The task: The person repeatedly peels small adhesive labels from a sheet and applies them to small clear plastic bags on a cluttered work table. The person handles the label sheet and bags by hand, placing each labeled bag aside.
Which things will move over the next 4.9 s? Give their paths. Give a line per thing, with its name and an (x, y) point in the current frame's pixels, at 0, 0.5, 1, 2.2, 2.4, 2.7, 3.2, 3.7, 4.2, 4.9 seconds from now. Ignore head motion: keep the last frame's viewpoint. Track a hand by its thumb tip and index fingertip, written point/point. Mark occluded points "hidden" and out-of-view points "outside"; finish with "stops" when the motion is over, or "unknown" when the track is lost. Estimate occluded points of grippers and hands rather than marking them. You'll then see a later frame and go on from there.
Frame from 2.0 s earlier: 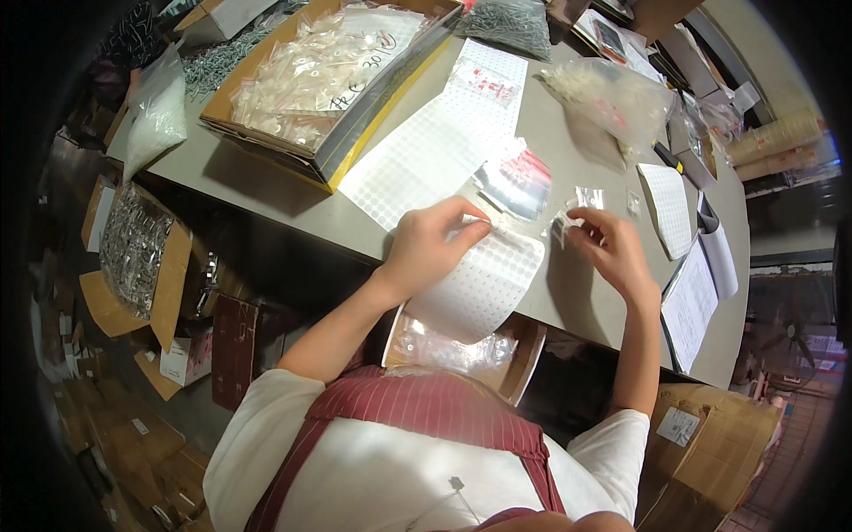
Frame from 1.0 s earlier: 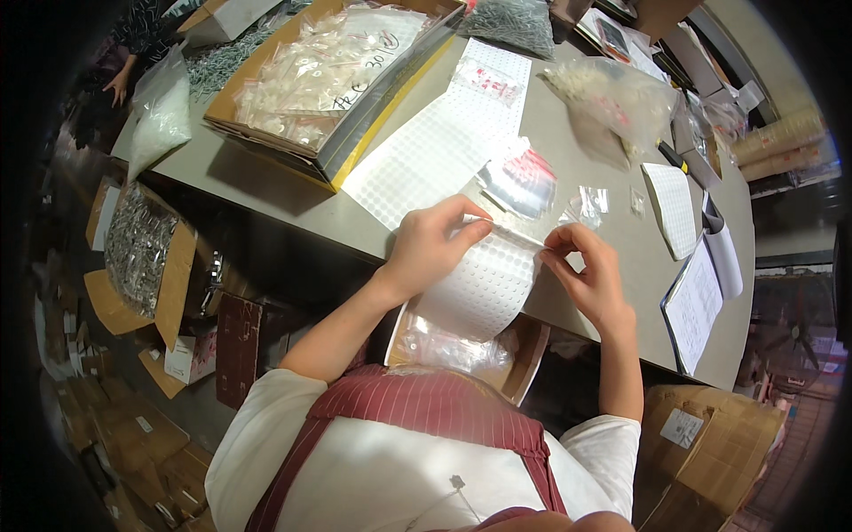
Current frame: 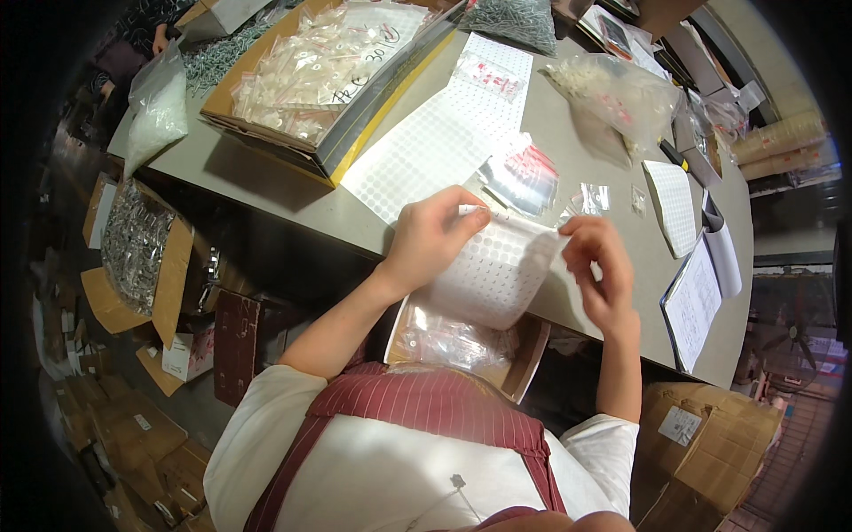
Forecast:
white sheet of small round labels: (495, 270) (492, 267) (492, 269) (491, 274) (494, 277) (491, 280) (488, 282) (491, 283) (494, 285) (482, 289)
small clear zip bag: hidden (540, 181) (577, 203) hidden hidden hidden hidden hidden hidden hidden
small clear zip bag: hidden hidden hidden hidden hidden hidden (542, 178) (573, 197) stops
left hand: (484, 217)/(480, 215) (483, 220)/(480, 211) (485, 220)/(484, 211) (487, 229)/(485, 221) (491, 227)/(495, 219) (488, 224)/(501, 212) (490, 232)/(507, 221) (489, 233)/(497, 210) (488, 231)/(492, 223) (486, 229)/(482, 230)
right hand: (572, 253)/(567, 241) (556, 188)/(559, 179) (585, 219)/(606, 195) (547, 231)/(546, 218) (578, 199)/(579, 197) (583, 195)/(591, 195) (560, 186)/(561, 175) (585, 201)/(596, 197) (516, 241)/(520, 225) (513, 240)/(510, 228)

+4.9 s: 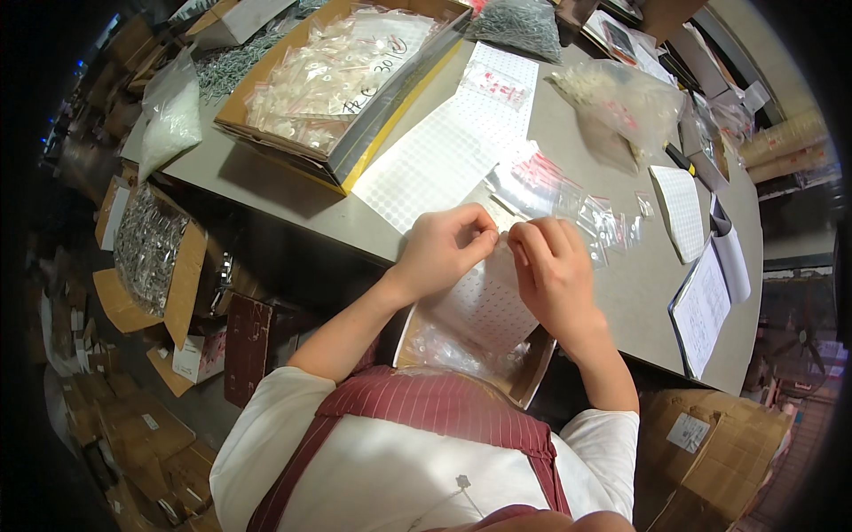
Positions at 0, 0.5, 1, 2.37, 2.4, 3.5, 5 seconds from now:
white sheet of small round labels: (490, 295) (501, 294) (500, 292) (493, 295) (494, 295) (501, 287) (437, 233)
left hand: (494, 236)/(490, 237) (496, 234)/(492, 235) (496, 235)/(491, 235) (492, 234)/(493, 232) (492, 234)/(493, 232) (494, 234)/(491, 231) (407, 166)/(416, 180)
right hand: (521, 247)/(517, 235) (590, 203)/(592, 200) (588, 197)/(595, 188) (517, 237)/(516, 222) (518, 238)/(516, 222) (570, 196)/(579, 183) (586, 289)/(540, 289)

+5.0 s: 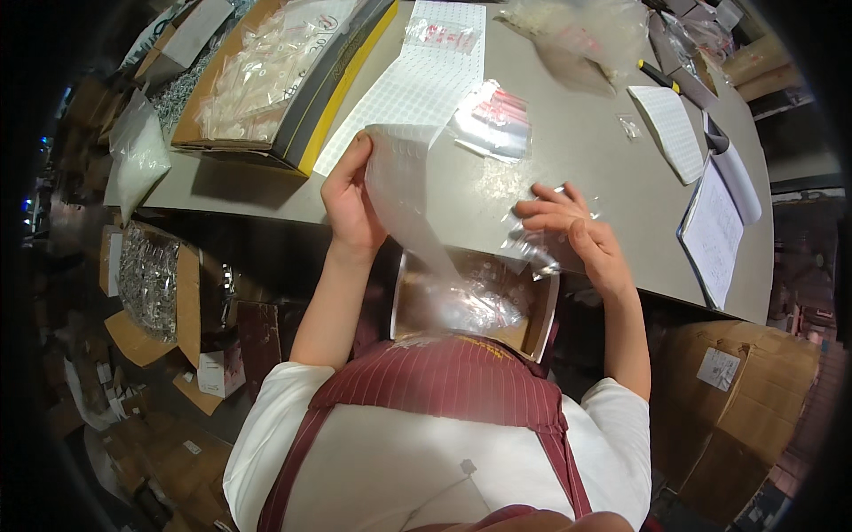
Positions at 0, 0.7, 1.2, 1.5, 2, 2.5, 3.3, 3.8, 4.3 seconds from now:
white sheet of small round labels: (405, 193) (433, 199) (470, 214) (470, 220) (464, 227) (474, 230) (474, 231) (468, 235) (468, 239)
small clear zip bag: hidden hidden hidden hidden hidden (498, 136) (569, 161) (573, 163) (577, 165)
left hand: (359, 133)/(370, 144) (376, 140)/(389, 136) (433, 169)/(440, 156) (455, 194)/(473, 170) (464, 192)/(475, 179) (471, 196)/(483, 180) (465, 201)/(470, 189) (469, 202)/(478, 184) (470, 202)/(483, 183)
right hand: (576, 222)/(530, 231) (561, 238)/(530, 256) (514, 192)/(517, 166) (509, 191)/(515, 169) (501, 179)/(497, 161) (523, 152)/(522, 148) (582, 172)/(579, 167) (535, 189)/(529, 174) (516, 188)/(511, 178)

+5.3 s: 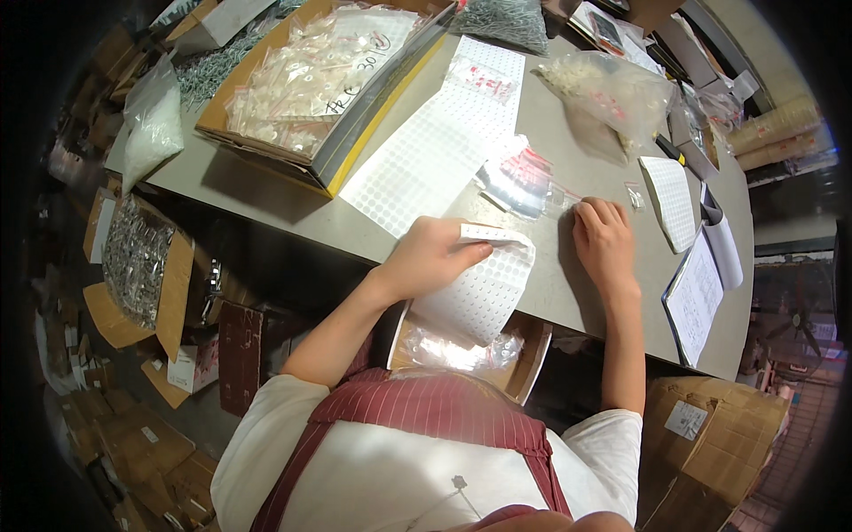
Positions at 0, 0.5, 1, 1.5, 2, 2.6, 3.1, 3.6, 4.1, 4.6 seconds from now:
white sheet of small round labels: (479, 285) (476, 283) (478, 291) (479, 293) (476, 294) (478, 289) (478, 280) (482, 284) (461, 276) (454, 279)
left hand: (482, 252)/(494, 235) (482, 250)/(494, 233) (484, 255)/(507, 242) (485, 258)/(511, 245) (485, 258)/(509, 244) (485, 255)/(511, 235) (478, 251)/(498, 231) (493, 247)/(510, 228) stops
right hand: (582, 219)/(580, 212) (540, 249)/(539, 233) (532, 248)/(535, 244) (538, 245)/(540, 245) (531, 247)/(534, 244) (571, 199)/(575, 195) (575, 233)/(577, 221) (546, 241)/(546, 230) (546, 230)/(547, 216) (541, 234)/(543, 222)

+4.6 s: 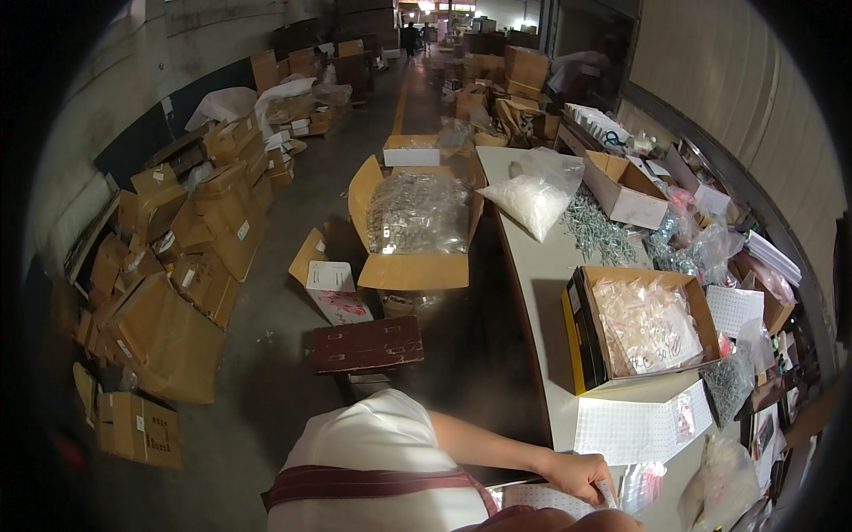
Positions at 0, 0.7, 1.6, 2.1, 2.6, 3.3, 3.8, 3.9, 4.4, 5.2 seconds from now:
white sheet of small round labels: (552, 497) (550, 498) (550, 499) (549, 500) (559, 517) (565, 515) (581, 504) (585, 502) (580, 482) (582, 505)
small clear zip bag: hidden hidden hidden hidden hidden (630, 524) outside outside outside outside
left hand: (595, 508)/(612, 508) (591, 509)/(608, 511) (592, 508)/(608, 510) (592, 507)/(609, 508) (587, 508)/(604, 510) (585, 499)/(601, 501) (590, 483)/(602, 484) (593, 475)/(607, 476) (598, 441)/(611, 445) (590, 478)/(607, 480)
right hand: (614, 524)/(620, 521) (613, 529)/(619, 524) (620, 525)/(621, 522) (625, 524)/(629, 516) outside/(633, 519) outside outside outside outside outside/(625, 527)

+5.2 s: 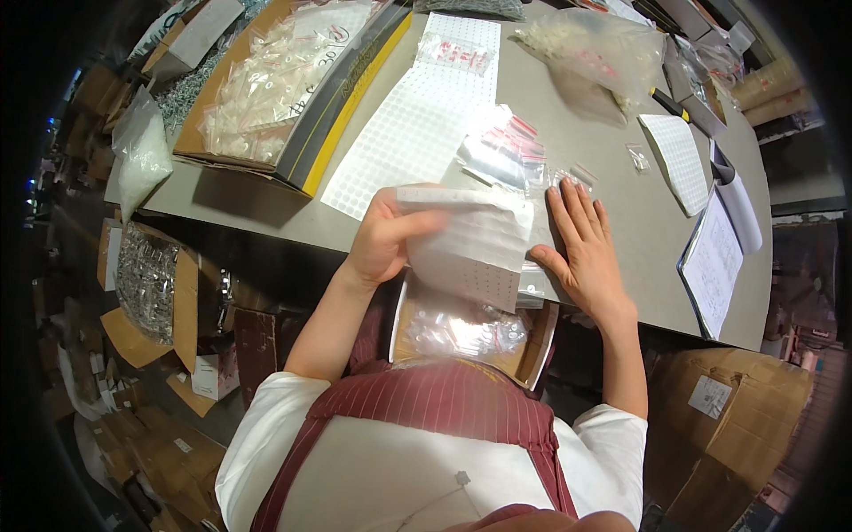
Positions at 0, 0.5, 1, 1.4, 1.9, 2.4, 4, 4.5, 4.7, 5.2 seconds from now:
white sheet of small round labels: (470, 246) (475, 265) (478, 274) (478, 274) (480, 275) (477, 276) (491, 293) (483, 298) (482, 302) (465, 296)
left hand: (434, 221)/(455, 197) (467, 235)/(483, 214) (469, 246)/(493, 229) (468, 245)/(495, 225) (469, 246)/(494, 226) (466, 246)/(493, 226) (505, 270)/(530, 239) (470, 263)/(498, 224) (465, 241)/(486, 220) (471, 216)/(476, 216)
right hand: (532, 248)/(554, 191) (544, 233)/(543, 219) (545, 227)/(543, 226) (546, 231)/(544, 221) (548, 224)/(545, 218) (544, 225)/(544, 220) (546, 249)/(552, 237) (521, 241)/(530, 232) (511, 247)/(519, 239) (491, 244)/(496, 230)

